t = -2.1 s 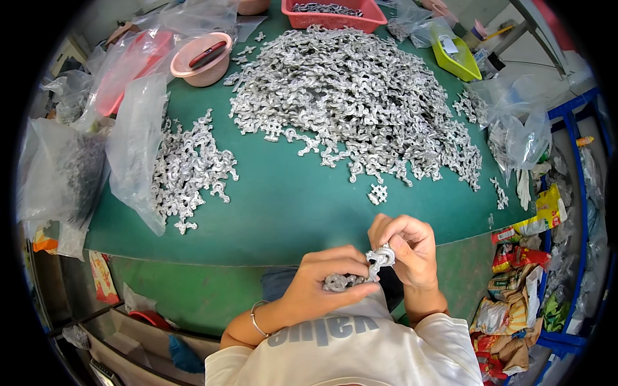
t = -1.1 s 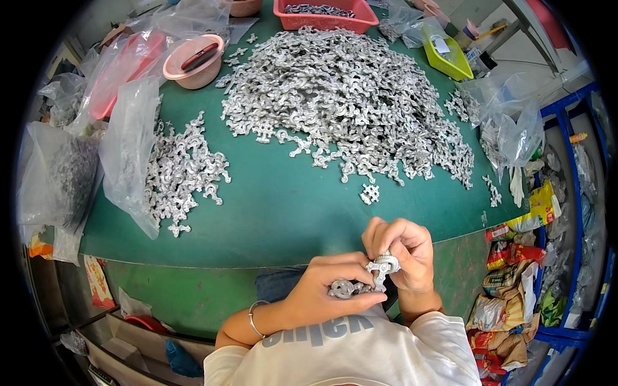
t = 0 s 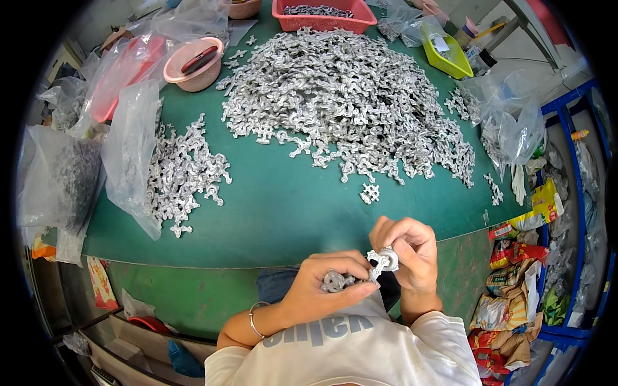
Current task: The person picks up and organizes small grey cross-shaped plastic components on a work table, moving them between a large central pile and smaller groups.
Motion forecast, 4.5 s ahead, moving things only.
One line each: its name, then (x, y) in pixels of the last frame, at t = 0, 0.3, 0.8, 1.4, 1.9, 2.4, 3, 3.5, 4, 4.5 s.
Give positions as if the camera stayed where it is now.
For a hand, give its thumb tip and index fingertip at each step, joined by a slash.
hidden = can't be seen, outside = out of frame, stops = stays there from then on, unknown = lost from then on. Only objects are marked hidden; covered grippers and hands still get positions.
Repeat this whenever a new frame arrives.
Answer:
handful of grey cross-shaped components: (338, 282) (338, 281) (337, 281) (336, 280) (341, 287) (333, 279) (340, 290) (343, 292) (344, 289) (278, 230)
grey cross-shaped component: (382, 262) (381, 260) (380, 260) (382, 261) (381, 255) (378, 254) (380, 261) (382, 264) (384, 262) (276, 182)
left hand: (370, 290)/(368, 283) (370, 290)/(370, 284) (366, 286)/(367, 282) (366, 286)/(365, 274) (366, 271)/(373, 286) (359, 277)/(356, 262) (368, 295)/(362, 282) (373, 296)/(368, 284) (371, 295)/(367, 284) (275, 204)/(284, 206)
right hand: (396, 245)/(383, 246) (394, 242)/(383, 244) (396, 241)/(383, 245) (392, 246)/(387, 243) (391, 236)/(396, 244) (385, 241)/(382, 239) (384, 243)/(373, 245) (385, 247)/(375, 249) (387, 246)/(376, 248) (373, 191)/(366, 187)

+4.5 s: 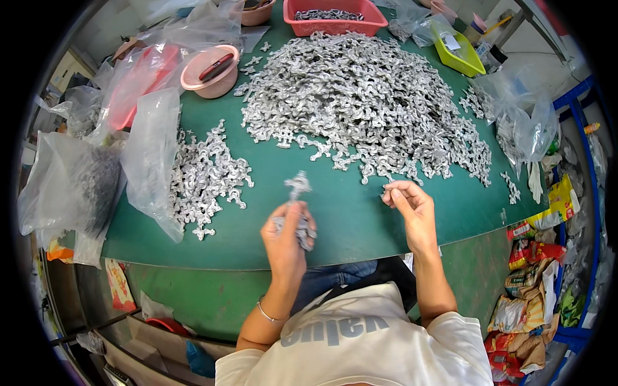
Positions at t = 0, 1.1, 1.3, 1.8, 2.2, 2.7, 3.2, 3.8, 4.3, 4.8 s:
handful of grey cross-shaped components: (300, 232) (299, 242) (299, 235) (314, 236) (306, 217) (274, 218) (314, 247) (317, 256) (315, 251) (316, 251)
grey cross-shaped component: (298, 185) (300, 198) (298, 191) (297, 203) (303, 200) (247, 193) stops
grey cross-shaped component: hidden (343, 163) (350, 165) (357, 185) (358, 192) (359, 213) (355, 230) (349, 241) (347, 236) (346, 235)
left hand: (297, 207)/(305, 208) (302, 220)/(314, 221) (301, 211)/(312, 212) (321, 213)/(331, 209) (312, 211)/(308, 197) (289, 209)/(288, 194) (332, 233)/(340, 225) (334, 241)/(347, 227) (329, 237)/(342, 222) (328, 235)/(341, 220)
right hand: (392, 192)/(385, 188) (356, 170)/(355, 161) (360, 173)/(361, 166) (368, 197)/(367, 187) (373, 202)/(373, 191) (369, 225)/(373, 210) (365, 240)/(371, 226) (365, 253)/(366, 247) (357, 252)/(365, 238) (361, 250)/(365, 240)

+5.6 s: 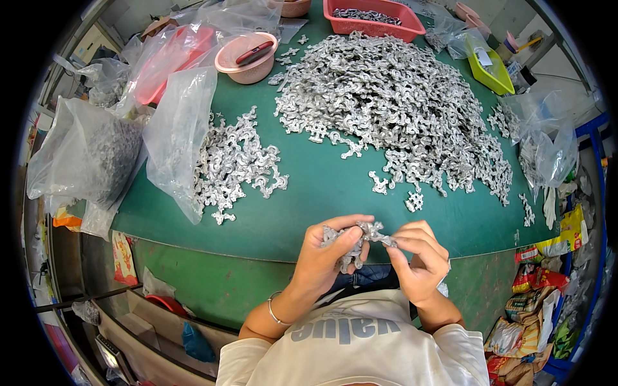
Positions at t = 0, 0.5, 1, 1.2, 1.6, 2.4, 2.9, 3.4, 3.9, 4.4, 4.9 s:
handful of grey cross-shaped components: (345, 248) (346, 247) (346, 247) (350, 244) (361, 235) (404, 234) (468, 282) hidden hidden hidden hidden
grey cross-shaped component: (379, 182) (379, 182) (379, 182) (379, 182) (379, 182) (379, 182) (379, 182) (379, 182) (379, 182) (383, 192) (394, 226)
left hand: (357, 230)/(372, 220) (354, 223)/(372, 221) (353, 221)/(372, 220) (354, 221)/(372, 215) (362, 222)/(373, 210) (413, 253)/(422, 226) (429, 257)/(446, 255) (385, 234)/(396, 223) (362, 221)/(365, 206) (352, 223)/(355, 204) (377, 231)/(383, 211)
right hand: (387, 246)/(392, 240) (388, 245)/(392, 241) (387, 244)/(387, 244) (382, 245)/(386, 237) (385, 237)/(391, 202) (411, 212)/(391, 197) (481, 273)/(477, 260) (442, 274)/(433, 273) (447, 236)/(456, 224) (388, 209)/(393, 187) (398, 239)/(404, 216)

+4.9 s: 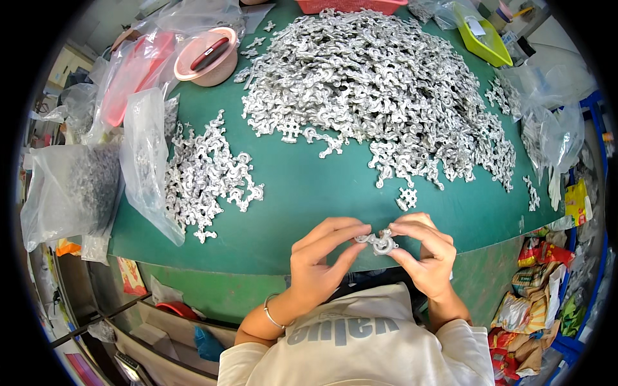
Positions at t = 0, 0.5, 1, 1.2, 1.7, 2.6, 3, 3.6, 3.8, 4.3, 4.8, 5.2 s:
grey cross-shaped component: (380, 242) (299, 197) hidden hidden hidden hidden hidden hidden hidden hidden hidden hidden
grey cross-shaped component: (383, 172) (383, 172) (391, 177) (387, 205) (381, 237) (232, 199) hidden hidden hidden hidden hidden hidden
grey cross-shaped component: hidden hidden hidden (392, 173) (392, 173) (391, 168) (378, 216) (377, 236) (381, 238) (309, 205) hidden hidden
grey cross-shaped component: hidden hidden hidden (375, 158) (375, 158) (375, 158) (375, 158) (375, 158) (375, 158) (375, 158) (382, 160) (369, 227)
left hand: (362, 245)/(366, 225) (287, 214)/(282, 203) (260, 215)/(247, 199) (332, 227)/(327, 201) (361, 242)/(365, 223) (240, 206)/(238, 194) (343, 231)/(349, 203) (365, 243)/(367, 226) (364, 245)/(369, 229) (293, 216)/(293, 205) (259, 212)/(255, 198) (353, 236)/(353, 214)
right hand: (386, 251)/(392, 227) (408, 222)/(409, 205) (393, 185)/(396, 177) (401, 207)/(400, 199) (393, 246)/(398, 232) (391, 181)/(398, 160) (383, 223)/(379, 201) (394, 236)/(389, 223) (396, 237)/(393, 223) (392, 208)/(394, 194) (386, 169)/(390, 159) (394, 217)/(384, 214)

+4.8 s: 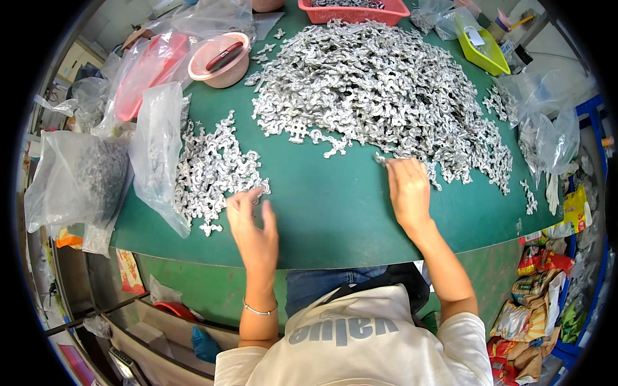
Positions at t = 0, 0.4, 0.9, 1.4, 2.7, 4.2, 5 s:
grey cross-shaped component: (382, 160) (369, 218) (374, 228) (250, 199) hidden hidden hidden
grey cross-shaped component: hidden hidden hidden hidden (374, 226) (392, 239) (393, 244)
left hand: (266, 206)/(262, 192) (354, 229)/(355, 207) (349, 229)/(353, 216) (253, 208)/(246, 191) (363, 234)/(367, 214) (379, 245)/(384, 228) (380, 242)/(383, 230)
right hand: (387, 170)/(390, 160) (394, 212)/(384, 209) (394, 230)/(390, 217) (411, 181)/(420, 174) (386, 234)/(381, 229) (403, 247)/(404, 247) (411, 245)/(400, 262)

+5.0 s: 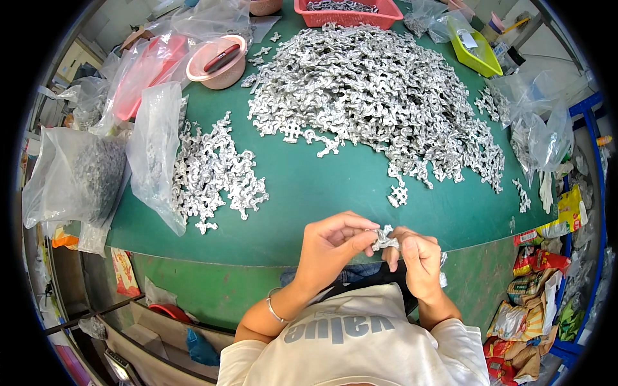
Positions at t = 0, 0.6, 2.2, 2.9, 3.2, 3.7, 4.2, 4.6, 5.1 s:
grey cross-shaped component: (384, 238) (379, 235) (336, 228) (232, 214) (225, 214) (300, 222) (275, 232) hidden hidden
grey cross-shaped component: hidden hidden (380, 225) (256, 190) hidden hidden hidden hidden hidden
grey cross-shaped component: hidden hidden hidden hidden (416, 163) (414, 190) (394, 203) (340, 201) (198, 196)
left hand: (372, 237)/(375, 225) (365, 227)/(375, 223) (363, 222)/(371, 214) (249, 192)/(249, 186) (230, 195)/(225, 184) (312, 207)/(313, 195) (284, 217)/(281, 206) (193, 214)/(174, 208) (137, 205)/(137, 206)
right hand: (402, 240)/(392, 258) (401, 236)/(380, 261) (390, 240)/(391, 222) (410, 196)/(414, 182) (415, 167)/(419, 153) (411, 193)/(414, 181) (390, 208)/(397, 189) (337, 198)/(330, 196) (191, 181)/(190, 188)

